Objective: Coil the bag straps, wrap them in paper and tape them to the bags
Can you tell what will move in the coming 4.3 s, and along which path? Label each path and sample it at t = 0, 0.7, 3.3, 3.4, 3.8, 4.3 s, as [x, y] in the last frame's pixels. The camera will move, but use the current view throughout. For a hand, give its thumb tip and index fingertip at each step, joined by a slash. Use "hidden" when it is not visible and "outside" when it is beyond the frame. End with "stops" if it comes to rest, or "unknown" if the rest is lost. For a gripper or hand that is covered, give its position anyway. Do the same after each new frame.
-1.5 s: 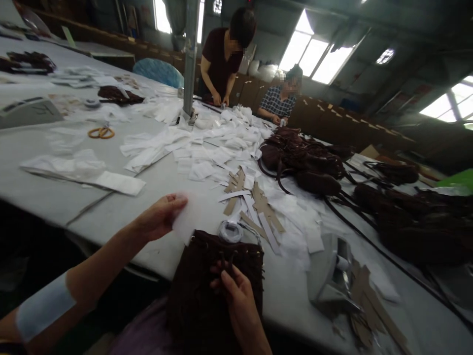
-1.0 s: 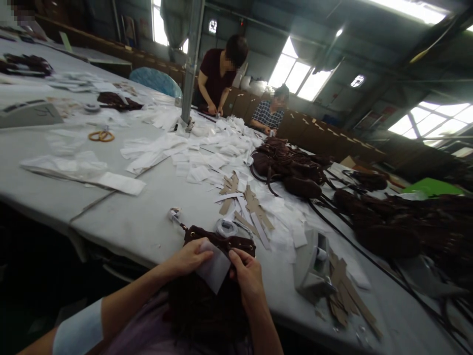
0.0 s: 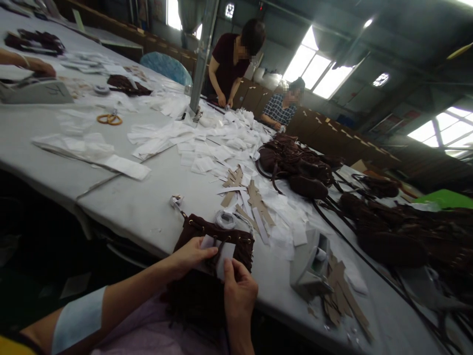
small white wrapping paper: [219, 254] [209, 253] [202, 263] [210, 256] stops
left hand: [221, 249]/[219, 250] [217, 244]/[216, 246] [209, 259]/[206, 265] [211, 259]/[207, 267] [211, 260]/[209, 266] [203, 251]/[203, 262]
right hand: [225, 259]/[222, 259] [221, 247]/[217, 257] unknown

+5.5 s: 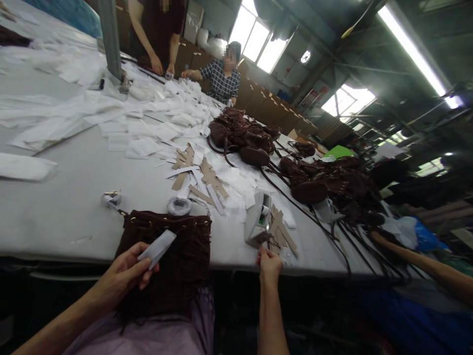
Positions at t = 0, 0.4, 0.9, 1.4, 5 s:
dark brown fringed bag: [166, 266] [161, 261] [163, 258] [160, 259] [60, 85]
right hand: [263, 243]/[260, 250] [163, 258]/[158, 259] [161, 251]/[173, 238] [161, 260]/[173, 244] [228, 131]/[229, 133]

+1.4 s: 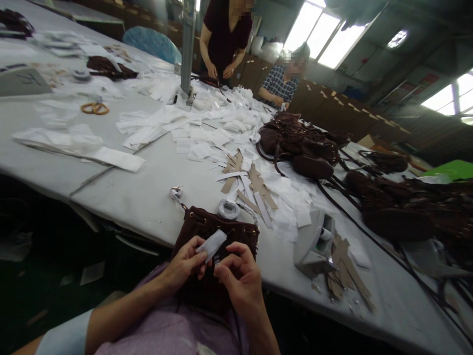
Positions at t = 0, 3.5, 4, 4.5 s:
dark brown fringed bag: [213, 260] [149, 103] stops
dark brown fringed bag: hidden [276, 137] [338, 90] [287, 146]
right hand: [216, 263]/[226, 249] [280, 137]/[281, 139] [380, 56]/[377, 65] outside/[458, 71]

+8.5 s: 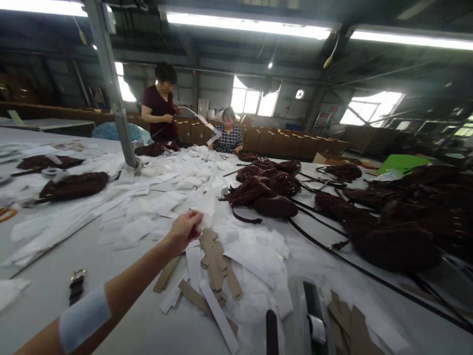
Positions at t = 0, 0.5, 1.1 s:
long white paper sleeve: [205, 209] [211, 280] [193, 304]
left hand: [206, 214]/[202, 220] outside outside
right hand: [276, 305]/[267, 306] [208, 325]/[209, 339] outside

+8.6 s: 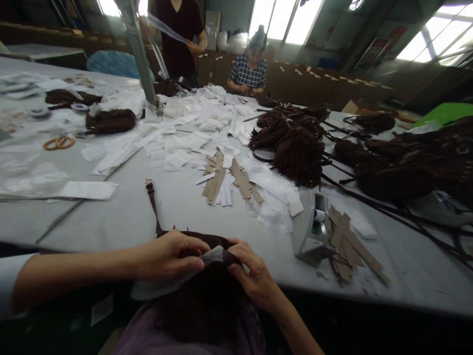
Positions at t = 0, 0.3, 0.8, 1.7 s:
long white paper sleeve: [199, 250] [197, 275] [198, 260] [227, 249]
right hand: [228, 263]/[224, 261] [230, 278]/[224, 261] [229, 266]/[224, 252] [228, 255]/[225, 253]

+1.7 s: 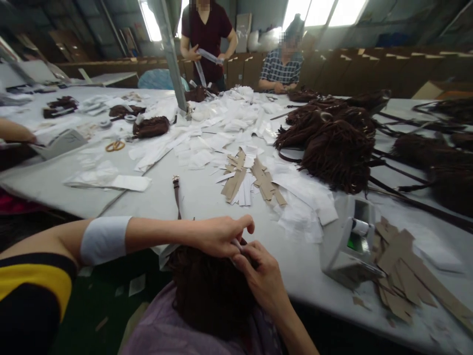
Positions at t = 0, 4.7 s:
dark brown fringed bag: [211, 286] [166, 293]
long white paper sleeve: [236, 248] [207, 256]
left hand: [238, 250]/[250, 232] [182, 255]/[170, 248]
right hand: [237, 253]/[235, 251] [215, 257]/[230, 241]

